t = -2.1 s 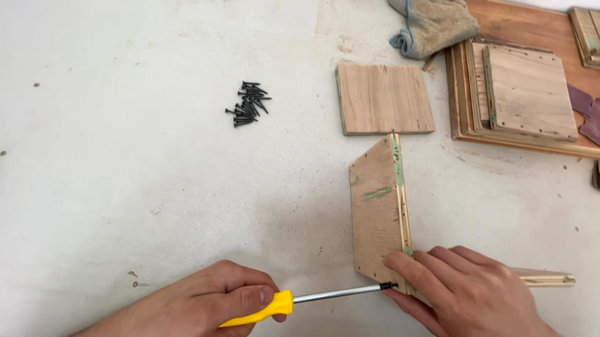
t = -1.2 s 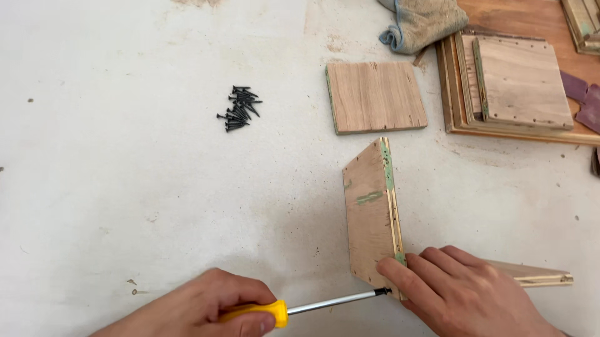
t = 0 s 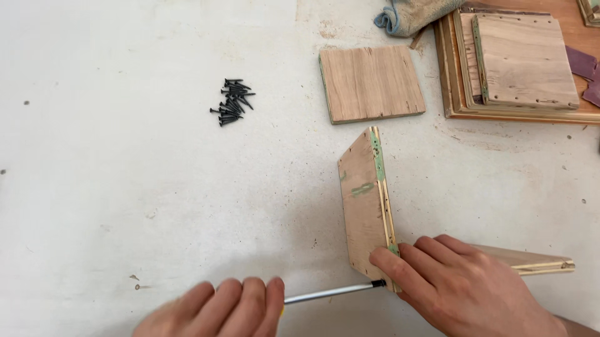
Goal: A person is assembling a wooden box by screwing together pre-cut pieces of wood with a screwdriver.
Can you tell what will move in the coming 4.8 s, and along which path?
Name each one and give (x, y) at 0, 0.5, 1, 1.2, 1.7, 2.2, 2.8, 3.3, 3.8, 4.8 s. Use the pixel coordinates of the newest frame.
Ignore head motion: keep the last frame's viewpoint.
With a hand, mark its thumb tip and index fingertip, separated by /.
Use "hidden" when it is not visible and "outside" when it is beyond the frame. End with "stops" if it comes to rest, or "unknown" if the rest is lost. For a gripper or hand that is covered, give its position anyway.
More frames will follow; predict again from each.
yellow-handled screwdriver: (287, 301) (307, 300) (296, 134) (308, 129) (312, 124) stops
joined plywood panels with green streak: (367, 208) (365, 204) (366, 204) (365, 206) (373, 197) (421, 173) (423, 152) (450, 160) (454, 174) (439, 170)
black screw: (383, 283) (384, 280) (378, 276) (377, 280) (396, 267) (481, 248) (501, 241) (532, 250) (525, 268) (503, 255)
left hand: (271, 290)/(268, 282) (273, 291)/(294, 276) (299, 151)/(287, 147) (316, 126)/(302, 108) (352, 145)/(342, 132) (364, 138)/(350, 120) (391, 185)/(386, 140) (427, 191)/(414, 144) (442, 208)/(422, 149) (207, 103)/(218, 112)
right hand: (396, 272)/(378, 250) (396, 274)/(378, 251) (363, 284)/(380, 255) (356, 274)/(377, 257) (379, 273)/(390, 250) (433, 260)/(465, 225) (427, 245)/(478, 214) (491, 247)/(509, 191) (464, 250)/(474, 215) (456, 248)/(464, 225)

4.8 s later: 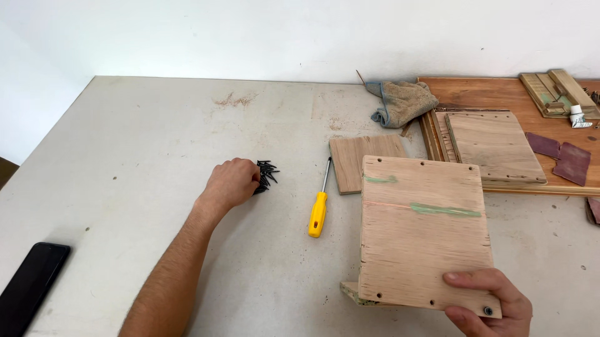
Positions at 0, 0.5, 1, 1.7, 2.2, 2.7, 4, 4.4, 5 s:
yellow-handled screwdriver: (322, 197) (322, 197) (322, 197) (322, 197) (322, 197) (322, 197) (322, 197) (325, 199) (302, 209)
joined plywood panels with green streak: (425, 234) (418, 232) (411, 235) (412, 235) (414, 234) (410, 237) (415, 240) (416, 237) (410, 232)
black screw: (487, 310) (480, 308) (475, 308) (477, 309) (478, 309) (477, 312) (481, 315) (482, 312) (473, 305)
black screw: hidden (358, 269) hidden hidden hidden (390, 307) hidden (374, 307) (366, 299)
left hand: (245, 181)/(252, 187) (344, 255)/(345, 257) outside outside (383, 300)/(378, 316) (400, 311)/(393, 301) (387, 316)/(397, 315) (330, 225)/(312, 212) (295, 232)/(290, 150)
right hand: (447, 303)/(452, 282) (440, 303)/(445, 280) (438, 303)/(442, 284) (439, 306)/(445, 288) (440, 309)/(445, 289) (438, 313)/(443, 291) (443, 313)/(447, 292) (444, 307)/(448, 288) (436, 302)/(439, 284)

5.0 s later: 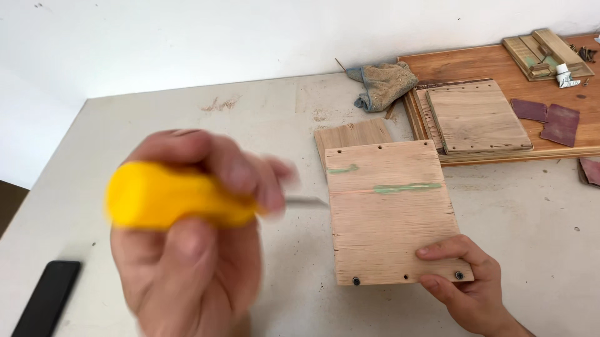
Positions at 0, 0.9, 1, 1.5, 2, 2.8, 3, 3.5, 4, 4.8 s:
yellow-handled screwdriver: (225, 198) (285, 235) (293, 235) (288, 260) (327, 284) (346, 292) (318, 283) (339, 313) (326, 273) (326, 294)
black screw: (356, 281) (361, 262) (363, 263) (365, 254) hidden hidden hidden hidden hidden hidden
left hand: (194, 219)/(205, 145) (232, 235)/(280, 185) (252, 234)/(297, 187) (267, 257)/(265, 242) (264, 250)/(280, 243) (314, 271)/(344, 272) (299, 269)/(337, 273) (460, 259)/(457, 254) (277, 286)/(311, 258) (315, 297)/(293, 289)

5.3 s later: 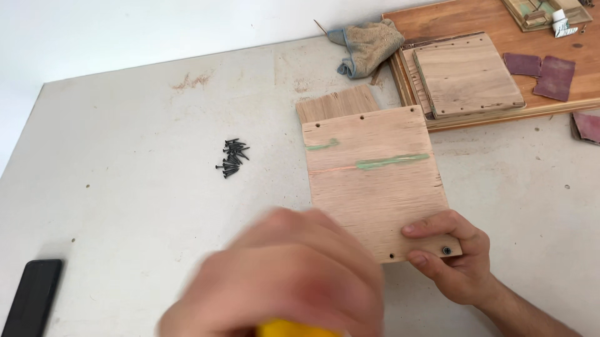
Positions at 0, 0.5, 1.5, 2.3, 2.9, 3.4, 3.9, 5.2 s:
yellow-handled screwdriver: (295, 330) (234, 335) outside hidden hidden hidden (159, 284) (239, 298)
joined plywood panels with green streak: (375, 185) (377, 187) (373, 168) (368, 156) (414, 170) (373, 163) (380, 180) (385, 177)
black screw: (446, 250) (448, 250) (441, 249) hidden hidden hidden (457, 225) (443, 242)
black screw: hidden hidden hidden hidden hidden hidden (353, 246) (337, 234)
right hand: (412, 253)/(414, 234) (413, 254)/(415, 235) (401, 260)/(414, 244) (409, 266)/(410, 244) (438, 221)/(448, 224) (402, 251)/(407, 228) (425, 228)/(425, 211) (407, 240)/(417, 223)

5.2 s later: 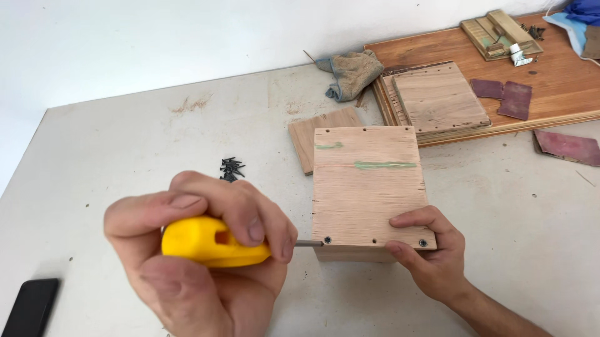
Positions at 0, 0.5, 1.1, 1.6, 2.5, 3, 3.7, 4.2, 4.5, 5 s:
yellow-handled screwdriver: (246, 243) (265, 233) (248, 263) (389, 295) (425, 270) (451, 333) (277, 212) stops
joined plywood panels with green streak: (368, 185) (368, 186) (370, 188) (361, 192) (360, 192) (354, 194) (395, 179) (390, 178) (389, 175) (377, 184)
black screw: (423, 242) (423, 247) (423, 248) (441, 244) (571, 221) (480, 239) (448, 245) (441, 236) (441, 235) (426, 248)
black screw: (327, 240) (337, 235) hidden hidden hidden (308, 255) (354, 234) (349, 229) (348, 227) (330, 239)
left hand: (156, 261)/(192, 216) (210, 238)/(223, 198) (224, 240)/(287, 265) (438, 312)/(449, 280) (500, 260)/(491, 229) (315, 276)/(305, 274) (283, 169)/(276, 174) (203, 169)/(215, 167) (196, 184)/(214, 186) (233, 170)/(240, 171)
right hand: (391, 242)/(399, 226) (390, 246)/(398, 229) (392, 248)/(398, 232) (378, 254)/(383, 241) (378, 268)/(389, 247) (387, 291)/(381, 249) (418, 239)/(423, 225) (414, 233)/(420, 219) (414, 231)/(418, 219) (397, 247)/(402, 230)

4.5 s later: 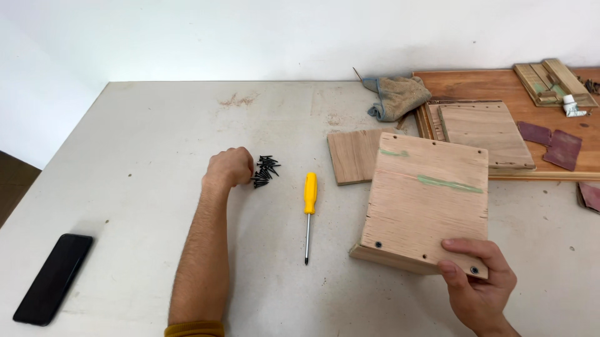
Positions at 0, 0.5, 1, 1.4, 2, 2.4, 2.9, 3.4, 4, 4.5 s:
yellow-handled screwdriver: (309, 213) (309, 213) (309, 213) (309, 213) (309, 213) (309, 213) (309, 213) (309, 213) (305, 200) (347, 194)
joined plywood panels with green streak: (428, 201) (417, 207) (409, 210) (410, 209) (409, 211) (408, 211) (407, 210) (411, 211) (404, 211) (404, 207)
black screw: (474, 271) (459, 280) (448, 286) (450, 285) (449, 291) (448, 290) (447, 290) (452, 287) (447, 287) (444, 283)
black screw: (378, 244) (361, 252) hidden hidden hidden hidden hidden hidden (348, 260) (346, 255)
black screw: hidden (294, 166) hidden hidden hidden hidden hidden (400, 274) (395, 275) (392, 270)
left hand: (235, 175)/(250, 180) (284, 168)/(289, 169) (394, 283)/(413, 279) (405, 279)/(406, 280) (413, 273)/(408, 282) (430, 281)/(414, 275) (414, 269)/(402, 281) (375, 227)/(379, 221) (315, 173)/(315, 158) (307, 176)/(218, 116)
right hand: (447, 261)/(452, 250) (429, 273)/(437, 257) (404, 283)/(426, 262) (405, 283)/(427, 261) (404, 288)/(427, 265) (405, 286)/(425, 264) (403, 288)/(424, 264) (412, 284)/(430, 260) (407, 286)/(425, 262) (403, 281)/(423, 258)

